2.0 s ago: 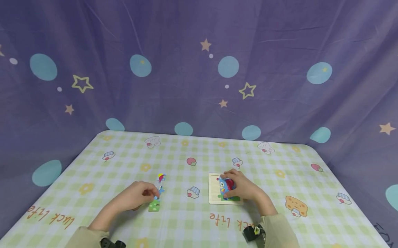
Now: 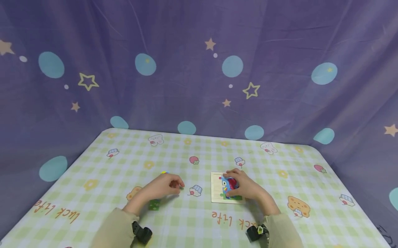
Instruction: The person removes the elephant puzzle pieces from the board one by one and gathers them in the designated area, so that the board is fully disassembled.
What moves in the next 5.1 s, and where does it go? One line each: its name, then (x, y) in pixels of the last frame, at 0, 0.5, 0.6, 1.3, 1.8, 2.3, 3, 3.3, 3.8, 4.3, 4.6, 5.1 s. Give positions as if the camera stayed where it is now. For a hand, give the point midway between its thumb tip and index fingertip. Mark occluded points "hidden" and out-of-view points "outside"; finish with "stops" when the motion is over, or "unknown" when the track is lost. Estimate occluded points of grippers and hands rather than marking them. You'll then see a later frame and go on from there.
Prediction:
left hand: (177, 189) (186, 189) (186, 188) (196, 187) (209, 187) (216, 182) (217, 179) (219, 180) (220, 179) stops

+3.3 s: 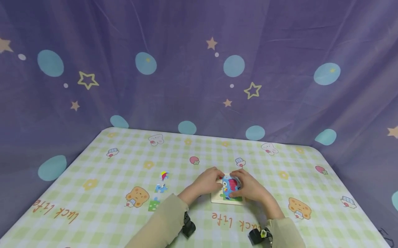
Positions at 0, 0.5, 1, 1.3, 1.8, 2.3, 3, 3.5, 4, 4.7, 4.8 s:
pale blue and red elephant head-top puzzle piece: (226, 177) (226, 177) (227, 177) (226, 177) (227, 177) (227, 179) (216, 182) (206, 180) (193, 177) (183, 173) (182, 173)
left hand: (219, 181) (220, 180) (221, 179) (222, 179) (222, 177) (220, 176) (209, 177) (199, 175) (186, 172) (176, 168) (175, 168)

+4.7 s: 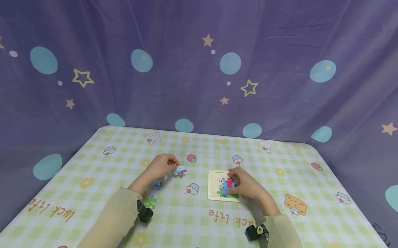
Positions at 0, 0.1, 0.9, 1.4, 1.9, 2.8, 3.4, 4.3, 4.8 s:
left hand: (173, 166) (172, 166) (170, 168) (171, 169) (171, 170) (173, 169) (188, 171) (212, 180) (215, 182)

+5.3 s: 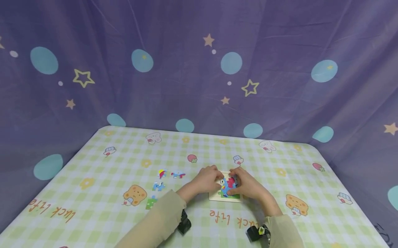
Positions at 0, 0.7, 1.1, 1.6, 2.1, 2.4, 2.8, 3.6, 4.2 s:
blue elephant eye puzzle piece: (225, 183) (224, 183) (224, 182) (224, 182) (225, 181) (225, 181) (225, 180) (214, 178) (198, 178)
left hand: (218, 182) (218, 182) (219, 181) (219, 179) (220, 179) (220, 179) (220, 178) (208, 171) (193, 172)

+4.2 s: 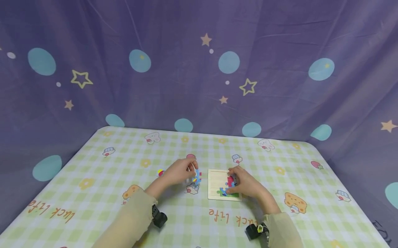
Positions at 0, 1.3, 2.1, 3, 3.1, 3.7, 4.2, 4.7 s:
blue elephant eye puzzle piece: (197, 177) (177, 179) (175, 183) stops
left hand: (192, 172) (172, 174) (170, 178) stops

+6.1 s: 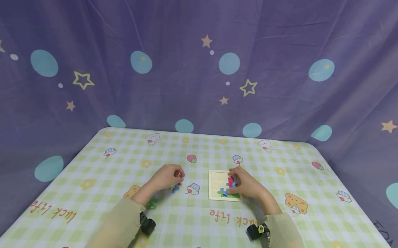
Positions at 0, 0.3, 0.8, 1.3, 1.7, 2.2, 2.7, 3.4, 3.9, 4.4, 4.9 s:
blue and green elephant feet puzzle piece: (224, 193) (224, 193) (224, 193) (224, 193) (225, 193) (226, 193) (227, 192) (227, 192) (223, 191) (213, 191) (200, 192)
left hand: (179, 178) (189, 179) (209, 187) (216, 190) (218, 191) (217, 191) (217, 191) (219, 189) (216, 187) (206, 187) (194, 187)

